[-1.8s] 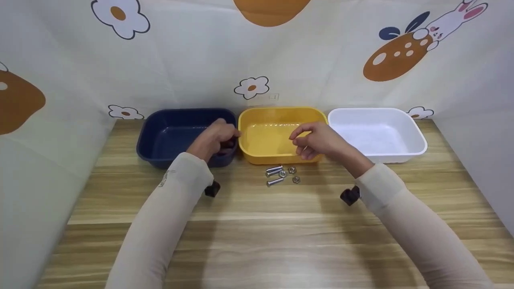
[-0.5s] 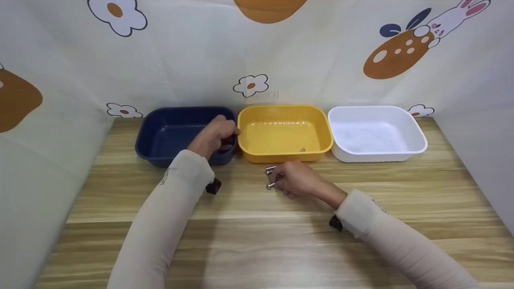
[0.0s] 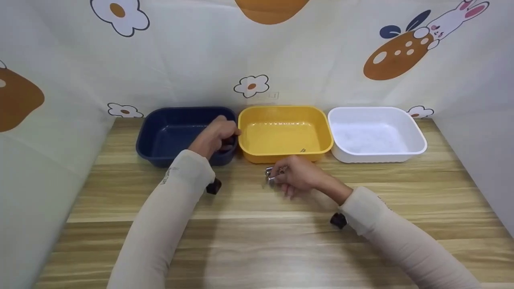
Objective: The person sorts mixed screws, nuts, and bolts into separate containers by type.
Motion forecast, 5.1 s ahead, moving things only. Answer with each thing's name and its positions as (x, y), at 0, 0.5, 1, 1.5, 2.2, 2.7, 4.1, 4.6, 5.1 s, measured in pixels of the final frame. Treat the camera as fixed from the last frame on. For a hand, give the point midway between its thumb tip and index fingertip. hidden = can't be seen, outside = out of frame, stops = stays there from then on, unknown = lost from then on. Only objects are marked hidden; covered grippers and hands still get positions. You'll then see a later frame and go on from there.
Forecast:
silver bolt: (273, 179) (276, 147) (284, 132) (289, 127) hidden hidden hidden hidden hidden
right hand: (269, 184) (273, 154) (282, 137) (288, 132) (288, 131) (287, 132) (265, 163) (265, 175) (266, 178)

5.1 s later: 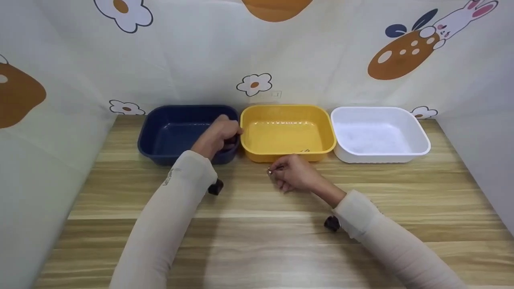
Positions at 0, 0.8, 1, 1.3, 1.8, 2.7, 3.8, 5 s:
silver bolt: (272, 172) (274, 174) (274, 174) (273, 176) (272, 176) (268, 157) (283, 125) hidden
right hand: (268, 177) (269, 180) (269, 180) (269, 181) (268, 180) (263, 162) (278, 130) (284, 129)

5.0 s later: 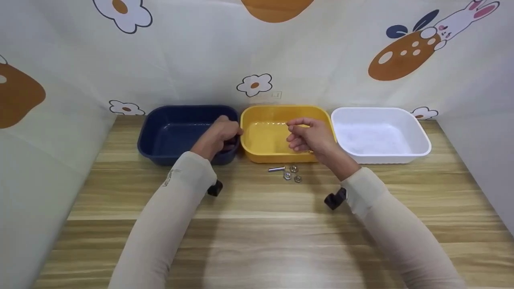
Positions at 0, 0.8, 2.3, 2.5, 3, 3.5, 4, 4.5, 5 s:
right hand: (285, 130) (275, 141) (268, 174) (269, 176) (271, 181) (271, 181) (267, 180) (267, 173) (270, 152)

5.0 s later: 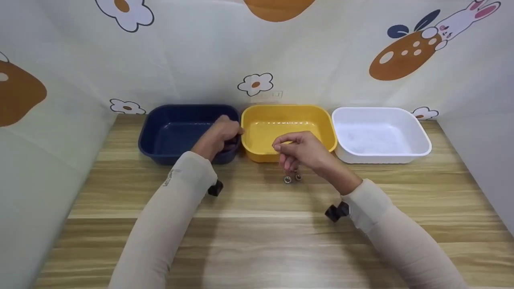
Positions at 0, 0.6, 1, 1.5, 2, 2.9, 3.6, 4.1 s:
left hand: (233, 130) (233, 130) (233, 130) (233, 130) (235, 131) (255, 133) (272, 175) (284, 179)
right hand: (271, 151) (277, 132) (282, 130) (282, 131) (283, 130) (364, 105) (419, 128) (415, 136)

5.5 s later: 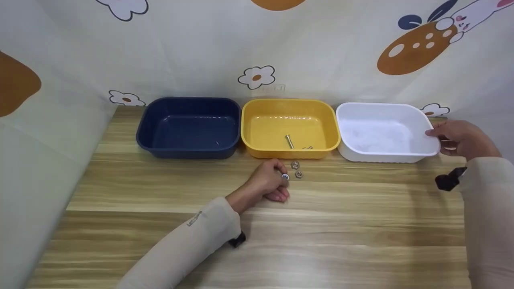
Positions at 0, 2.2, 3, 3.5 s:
silver hex nut: (285, 177) (325, 155) (352, 130) hidden
left hand: (284, 182) (324, 161) (351, 135) (354, 133)

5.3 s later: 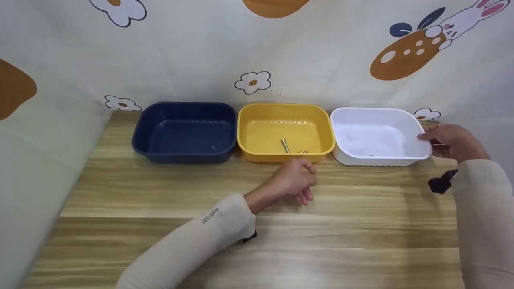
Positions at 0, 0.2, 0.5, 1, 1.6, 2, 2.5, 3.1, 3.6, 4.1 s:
silver hex nut: hidden hidden (294, 177) (295, 177) (294, 178) (294, 179) (302, 180) (328, 173) (345, 152) (349, 144)
left hand: (312, 181) (303, 183) (295, 185) (294, 183) (294, 185) (294, 186) (301, 188) (330, 180) (347, 158) (349, 149)

